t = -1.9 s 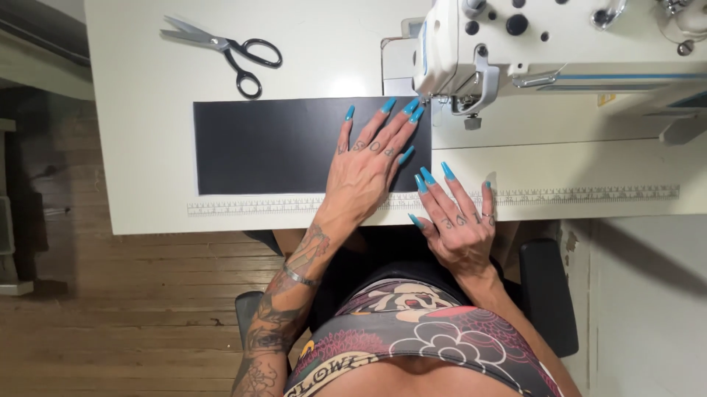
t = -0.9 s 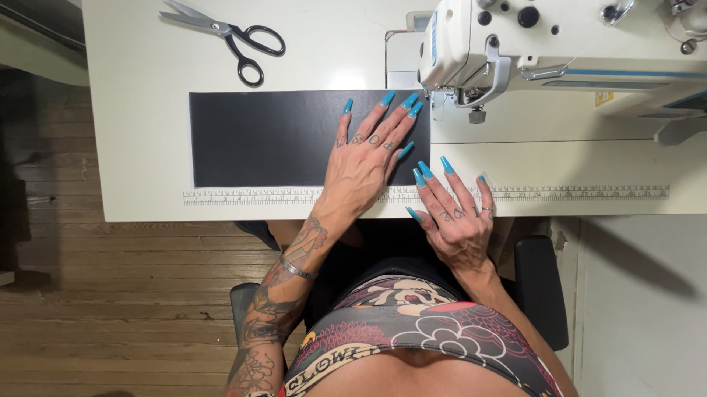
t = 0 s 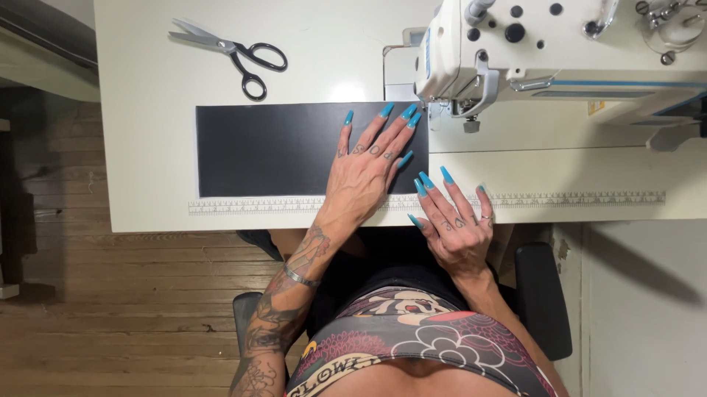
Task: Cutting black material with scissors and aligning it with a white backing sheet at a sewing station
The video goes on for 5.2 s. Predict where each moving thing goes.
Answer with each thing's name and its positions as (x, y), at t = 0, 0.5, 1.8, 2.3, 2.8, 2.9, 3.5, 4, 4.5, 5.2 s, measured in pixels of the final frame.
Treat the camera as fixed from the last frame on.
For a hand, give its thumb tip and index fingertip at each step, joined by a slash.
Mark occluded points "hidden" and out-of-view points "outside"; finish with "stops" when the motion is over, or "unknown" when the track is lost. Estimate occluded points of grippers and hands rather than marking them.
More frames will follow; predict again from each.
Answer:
right hand: (417, 221)/(420, 195) (424, 221)/(434, 196) (460, 208)/(456, 196) (460, 208)/(456, 194) (443, 215)/(444, 200) (441, 216)/(443, 200) (482, 128)/(479, 120) (472, 122)/(465, 118) (472, 125)/(467, 121) (485, 168)/(467, 177)

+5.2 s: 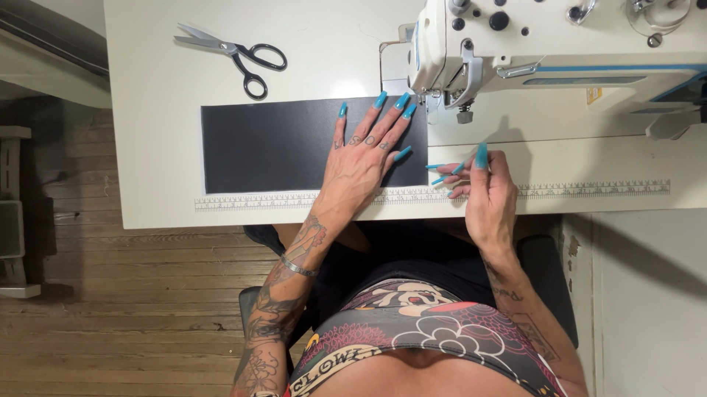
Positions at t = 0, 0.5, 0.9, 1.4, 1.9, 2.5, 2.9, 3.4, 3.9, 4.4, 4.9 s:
black sheet with white backing: (315, 146) (315, 145) (316, 145) (315, 146) (318, 142) (318, 145) (317, 145) (314, 149) (315, 150) (315, 158) (315, 172)
left hand: (400, 151)/(410, 115) (400, 152)/(410, 116) (400, 152)/(411, 116) (402, 152)/(412, 115) (403, 150)/(415, 114) (403, 151)/(413, 116) (403, 151)/(412, 116) (401, 152)/(411, 117) (399, 151)/(410, 118) (408, 160)/(412, 124) (404, 171)/(424, 146)
right hand: (482, 155)/(465, 166) (483, 155)/(467, 168) (481, 158)/(467, 171) (422, 201)/(418, 168) (423, 205)/(418, 173) (424, 204)/(420, 172) (423, 205)/(420, 172) (421, 204)/(418, 173) (466, 197)/(461, 171) (595, 157)/(613, 142) (665, 189)/(664, 173)

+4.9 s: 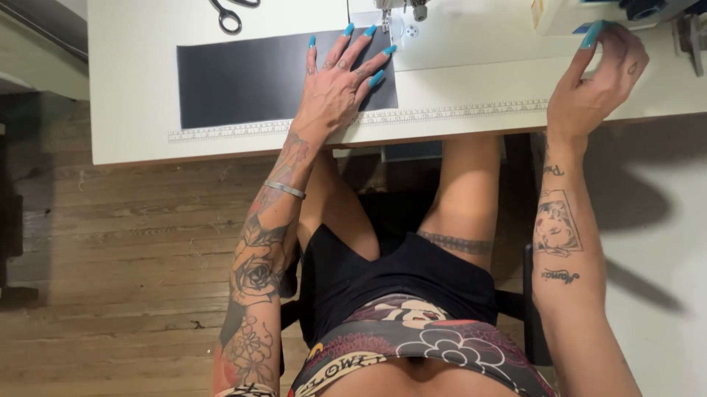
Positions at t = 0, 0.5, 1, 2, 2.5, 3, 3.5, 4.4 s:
black sheet with white backing: (287, 78) (286, 81) (283, 66) (287, 61) (287, 50) (286, 43) (283, 31) (280, 13)
left hand: (373, 77)/(390, 50) (374, 82)/(389, 53) (376, 70)/(386, 41) (374, 66)/(389, 35) (374, 58)/(375, 28) (373, 50)/(372, 8) (371, 37)/outside (366, 19)/outside
right hand: (601, 37)/(600, 28) (593, 46)/(593, 38) (583, 34)/(585, 26) (578, 43)/(594, 20) (580, 46)/(593, 23) (579, 48)/(595, 22) (580, 43)/(592, 17) (572, 37)/(590, 13)

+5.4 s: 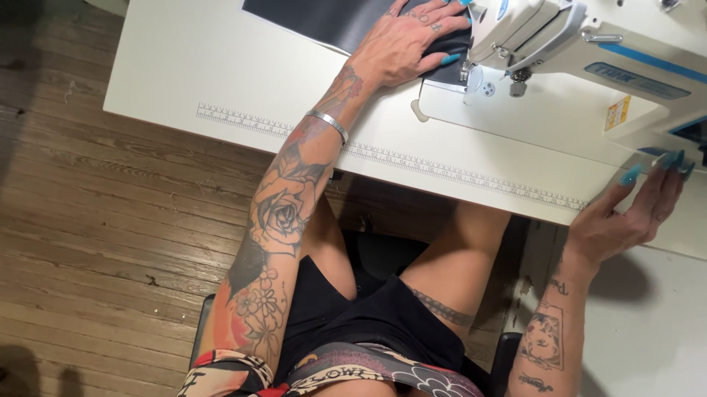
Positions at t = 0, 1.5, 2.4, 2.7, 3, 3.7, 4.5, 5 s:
black sheet with white backing: (359, 20) (359, 14) (355, 13) (345, 69) (347, 77) (407, 159) (456, 170) (348, 247)
left hand: (448, 57)/(468, 24) (452, 50)/(466, 15) (450, 48)/(463, 16) (443, 54)/(443, 13) (448, 58)/(439, 16) (448, 120)/(407, 83) (441, 166)/(414, 175) (336, 249)/(329, 242)
right hand: (636, 176)/(666, 160) (625, 180)/(655, 160) (629, 177)/(663, 167) (625, 176)/(648, 163) (602, 169)/(620, 161) (542, 167)/(554, 153) (490, 168)/(512, 133) (428, 176)/(424, 164)

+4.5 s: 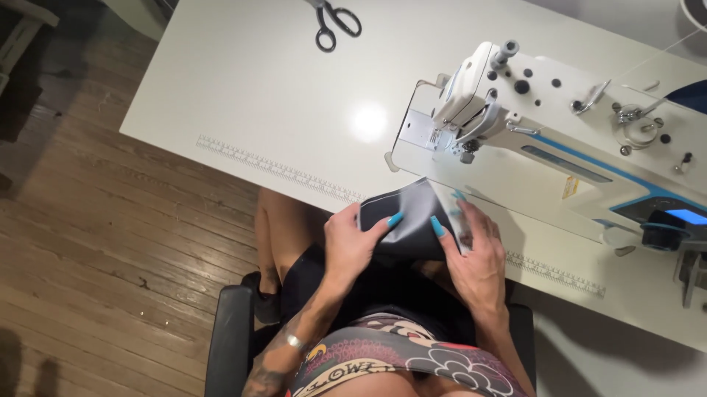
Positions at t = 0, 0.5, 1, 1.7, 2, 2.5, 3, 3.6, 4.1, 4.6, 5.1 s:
black sheet with white backing: (407, 226) (298, 286) (295, 272) (298, 263) (293, 260) (300, 269) (283, 325) (251, 269) (257, 282) (253, 288) (260, 284)
black-handled scissors: (324, 6) (324, 6) (322, 39) (370, 216) (369, 276) (342, 254) (367, 255) (348, 293) (357, 296) (354, 294) (353, 292)
left hand: (394, 221)/(371, 226) (286, 287)/(283, 279) (276, 260)/(277, 262) (275, 273)/(269, 308) (270, 268)/(254, 309) (274, 269)/(281, 284) (265, 296)/(277, 286) (234, 238)/(211, 268) (250, 246)/(223, 271) stops
right hand: (435, 229)/(457, 199) (372, 231)/(372, 220) (331, 62)/(342, 45) (366, 250)/(378, 253) (373, 301)/(401, 316) (339, 287)/(366, 291) (378, 297)/(384, 286) (364, 339)/(379, 322) (373, 342)/(386, 322) stops

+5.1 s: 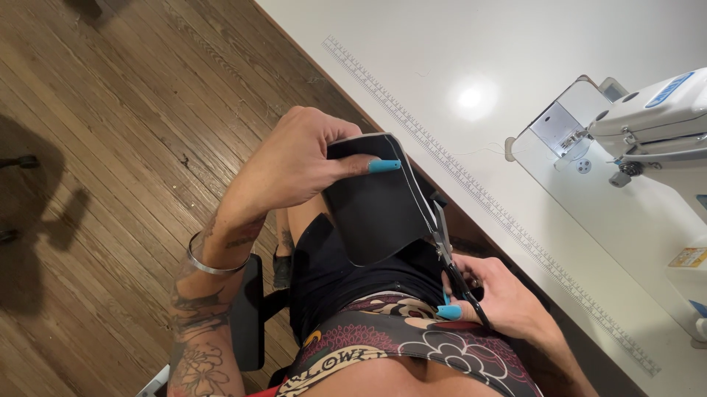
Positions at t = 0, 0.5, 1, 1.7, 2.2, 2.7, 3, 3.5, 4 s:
black sheet with white backing: (374, 203) (394, 246) (396, 251) (376, 188) (376, 208) (382, 206) (383, 208) (386, 216) (394, 222)
black-handled scissors: (444, 254) (448, 241) (440, 224) (446, 259) (443, 252) (445, 249) (446, 249) (444, 257) (445, 251)
left hand: (386, 165)/(344, 176) (413, 208)/(399, 214) (414, 217)/(401, 219) (380, 153)/(340, 166) (398, 168)/(347, 180) (399, 166)/(364, 182) (396, 170)/(373, 184) (399, 178)/(363, 190) (408, 187)/(367, 197)
right hand: (437, 308)/(456, 297) (438, 288)/(441, 274) (417, 276)/(438, 265) (430, 302)/(447, 295) (426, 298)/(447, 292) (426, 292)/(457, 297) (426, 295)/(457, 295) (428, 307)/(450, 296) (426, 298)/(449, 290)

